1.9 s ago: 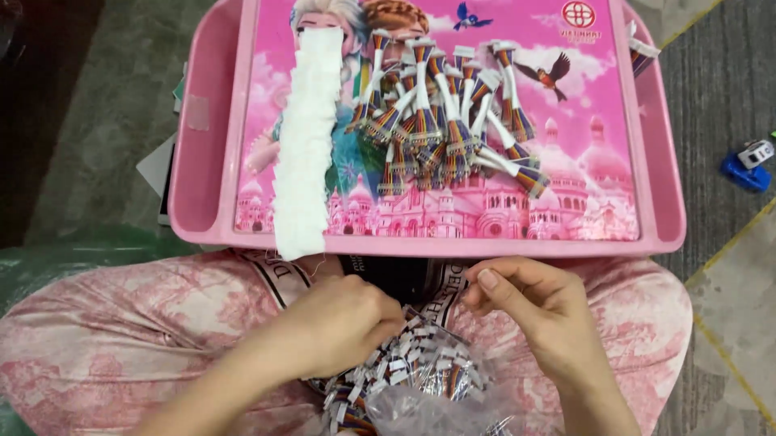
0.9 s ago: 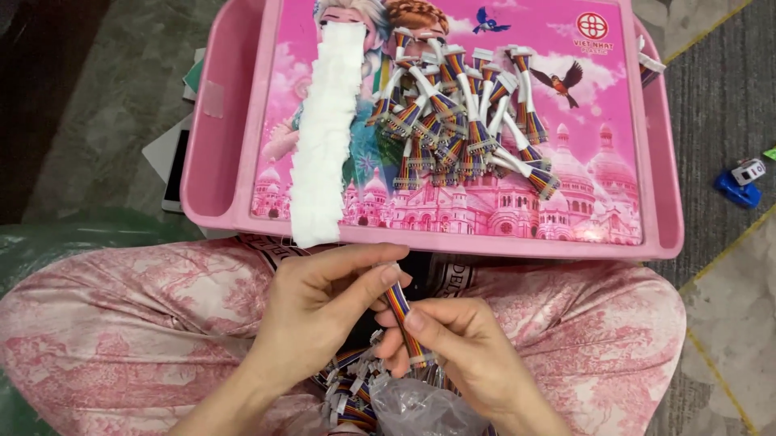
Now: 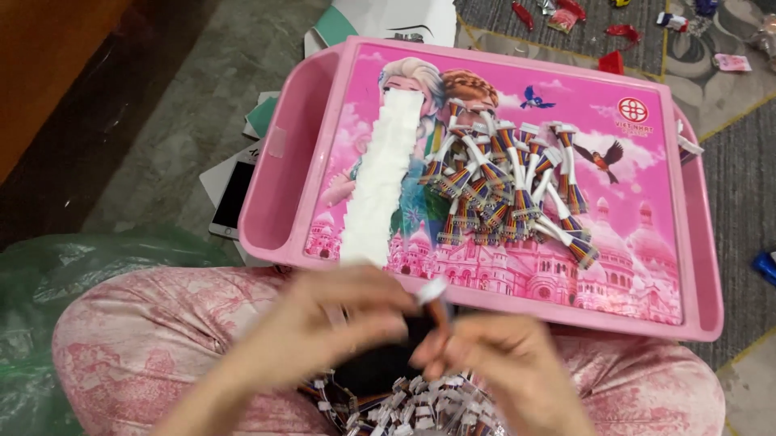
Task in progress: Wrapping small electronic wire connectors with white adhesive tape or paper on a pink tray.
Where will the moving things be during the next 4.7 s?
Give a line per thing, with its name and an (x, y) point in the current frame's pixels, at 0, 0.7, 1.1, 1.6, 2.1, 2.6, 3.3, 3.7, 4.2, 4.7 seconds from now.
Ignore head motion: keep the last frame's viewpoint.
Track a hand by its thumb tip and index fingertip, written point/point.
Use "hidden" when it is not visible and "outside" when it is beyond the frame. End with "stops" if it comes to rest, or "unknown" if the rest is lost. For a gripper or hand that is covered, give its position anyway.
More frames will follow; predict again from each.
rainbow wire connector: (439, 315) (494, 225) (486, 224) (481, 225) (478, 224) (460, 236) (451, 234) (447, 277) (416, 281) (414, 274)
white tape piece: hidden hidden hidden hidden hidden (368, 267) (377, 320) (404, 334) (411, 319) (412, 304)
left hand: (399, 329)/(415, 317) (350, 240)/(343, 236) (332, 239)/(328, 238) (353, 261)/(345, 265) (350, 239)/(343, 236) (356, 257)/(354, 250) (361, 323)/(352, 268) (406, 343)/(375, 218) (421, 332)/(418, 333) (425, 321)/(415, 324)
right hand: (455, 350)/(433, 354) (491, 256)/(482, 240) (484, 256)/(477, 238) (481, 256)/(471, 241) (477, 255)/(470, 238) (461, 261)/(461, 242) (456, 270)/(448, 255) (461, 316)/(439, 306) (433, 332)/(415, 306) (444, 333)/(436, 305)

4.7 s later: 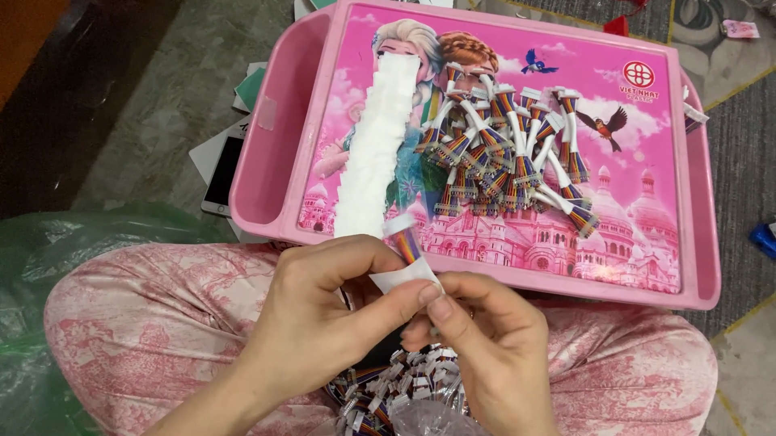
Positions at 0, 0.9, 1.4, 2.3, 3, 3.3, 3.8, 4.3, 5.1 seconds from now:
rainbow wire connector: (410, 251) (408, 318) (415, 327) (423, 317) (438, 277) (488, 186) (517, 149) stops
white tape piece: (407, 280) (408, 306) (417, 326) (425, 313) (446, 281) (498, 188) hidden hidden hidden
rainbow wire connector: hidden hidden hidden hidden hidden hidden hidden (443, 332) (415, 335)
left hand: (421, 297)/(410, 299) (392, 331)/(407, 330) (414, 358)/(397, 344) (403, 312)/(398, 304) (429, 308)/(432, 286) (500, 158)/(480, 202) (448, 337)/(447, 341) (421, 327)/(418, 323) (409, 352)/(413, 348)
right hand: (441, 309)/(433, 282) (431, 341)/(431, 326) (438, 337)/(431, 327) (430, 335)/(424, 309) (462, 307)/(469, 304) (488, 292)/(487, 250) (543, 265)/(527, 246) (496, 287)/(482, 270) (427, 362)/(405, 376)

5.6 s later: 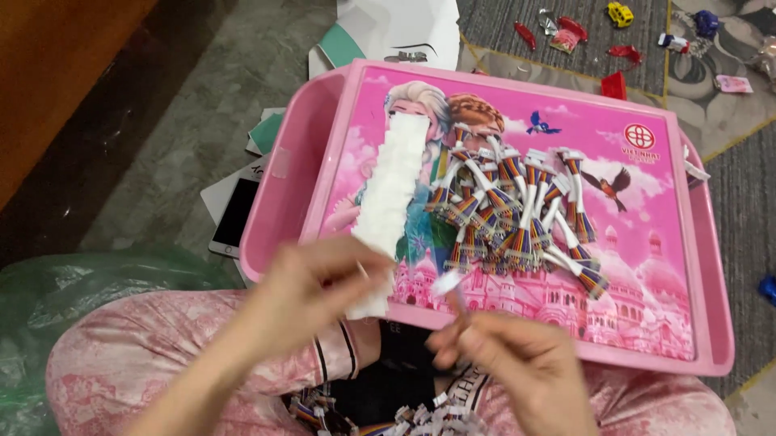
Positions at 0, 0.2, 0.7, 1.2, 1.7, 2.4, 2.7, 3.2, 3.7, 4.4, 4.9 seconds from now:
rainbow wire connector: (458, 308) (488, 254) (475, 260) (467, 264) (466, 264) (466, 262) (464, 262) (463, 263) (461, 261) (459, 262) (475, 260)
white tape piece: hidden hidden hidden hidden hidden hidden hidden hidden hidden (415, 158) (416, 222)
left hand: (378, 283)/(390, 271) (357, 198)/(358, 187) (382, 152)/(384, 142) (413, 138)/(415, 144) (417, 139)/(420, 142) (416, 140)/(417, 137) (422, 144)/(418, 142) (406, 148)/(410, 141) (409, 148)/(403, 145) (390, 161)/(399, 147) (382, 220)/(380, 157)
right hand: (469, 342)/(445, 336) (491, 287)/(477, 270) (483, 290)/(476, 271) (477, 295)/(473, 274) (476, 294)/(473, 275) (478, 290)/(474, 269) (477, 292)/(472, 270) (475, 292)/(472, 269) (474, 293)/(471, 271) (472, 291)/(465, 270) (486, 294)/(478, 272)

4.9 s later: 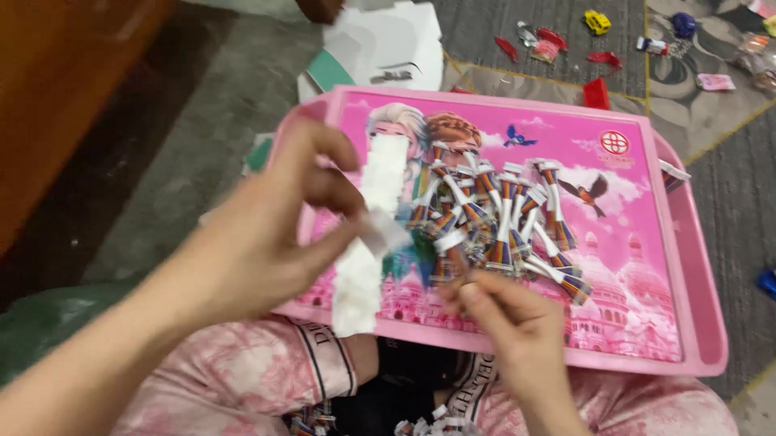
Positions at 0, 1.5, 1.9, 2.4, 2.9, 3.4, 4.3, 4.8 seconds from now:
rainbow wire connector: (456, 264) (430, 323) (423, 333) (409, 392) (437, 411) (418, 412) (439, 412) (440, 360)
white tape piece: (384, 233) (427, 368) (425, 359) (427, 376) (432, 410) (423, 412) (435, 412) (440, 365)
left hand: (351, 232)/(342, 170) (431, 370)/(418, 374) (441, 365)/(409, 375) (405, 433)/(426, 402) outside outside/(409, 433) (410, 428)/(412, 419) (443, 382)/(439, 387)
right hand: (468, 298)/(460, 275) (453, 393)/(436, 350) (452, 391)/(448, 367) (446, 423)/(447, 409) (451, 427)/(437, 391) (445, 433)/(435, 409) (441, 423)/(430, 401) (430, 409)/(422, 391)

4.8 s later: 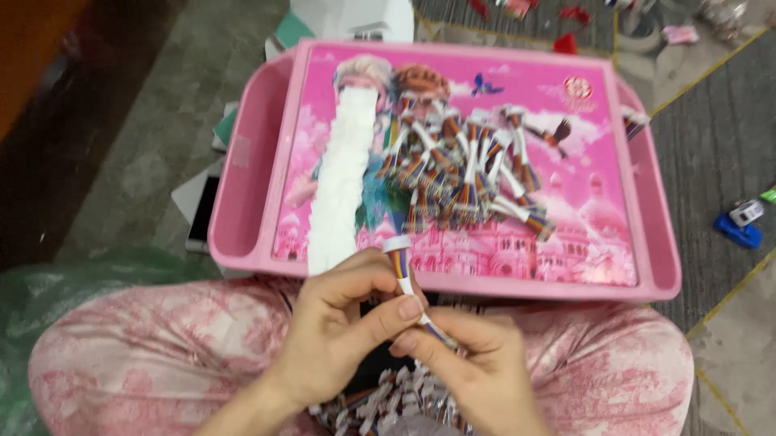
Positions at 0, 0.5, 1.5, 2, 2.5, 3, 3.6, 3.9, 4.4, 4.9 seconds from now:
rainbow wire connector: (413, 298) (465, 130) hidden hidden hidden hidden hidden hidden hidden hidden
clear plastic bag: (424, 428) (439, 427) (453, 427) outside outside outside hidden hidden hidden hidden
left hand: (414, 310)/(411, 316) (457, 107)/(433, 137) (421, 358)/(422, 332) (403, 358)/(406, 343) (421, 343)/(425, 314) outside/(571, 339) (500, 294)/(510, 268) (506, 289)/(522, 274) (486, 311)/(495, 297) (471, 352)/(482, 317)
right hand: (408, 345)/(400, 331) (443, 380)/(447, 369) outside/(506, 411) outside/(595, 418) outside outside (701, 397)/(701, 369) (644, 389)/(652, 366) (509, 399)/(510, 397) (492, 386)/(474, 370)

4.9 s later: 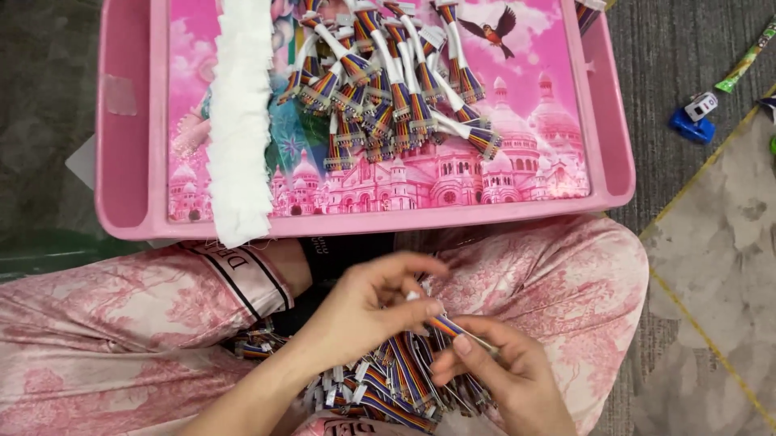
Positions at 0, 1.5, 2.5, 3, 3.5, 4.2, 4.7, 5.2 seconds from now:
rainbow wire connector: (451, 327) (341, 297) (358, 158) (354, 159) (351, 162) (341, 162) (340, 162) (347, 152)
white tape piece: hidden hidden hidden hidden hidden hidden (281, 53) (250, 26)
left hand: (435, 316)/(447, 275) (324, 323)/(329, 313) (237, 83)/(227, 100) (254, 43)/(251, 44) (259, 39)/(255, 44) (264, 42)/(255, 51) (275, 62)/(255, 61) (232, 23)/(243, 38)
right hand: (462, 344)/(443, 329) (373, 331)/(361, 327) (368, 193)/(363, 174) (366, 192)/(359, 175) (364, 194)/(358, 176) (355, 192)/(351, 178) (354, 191)/(349, 178) (361, 189)/(353, 174)

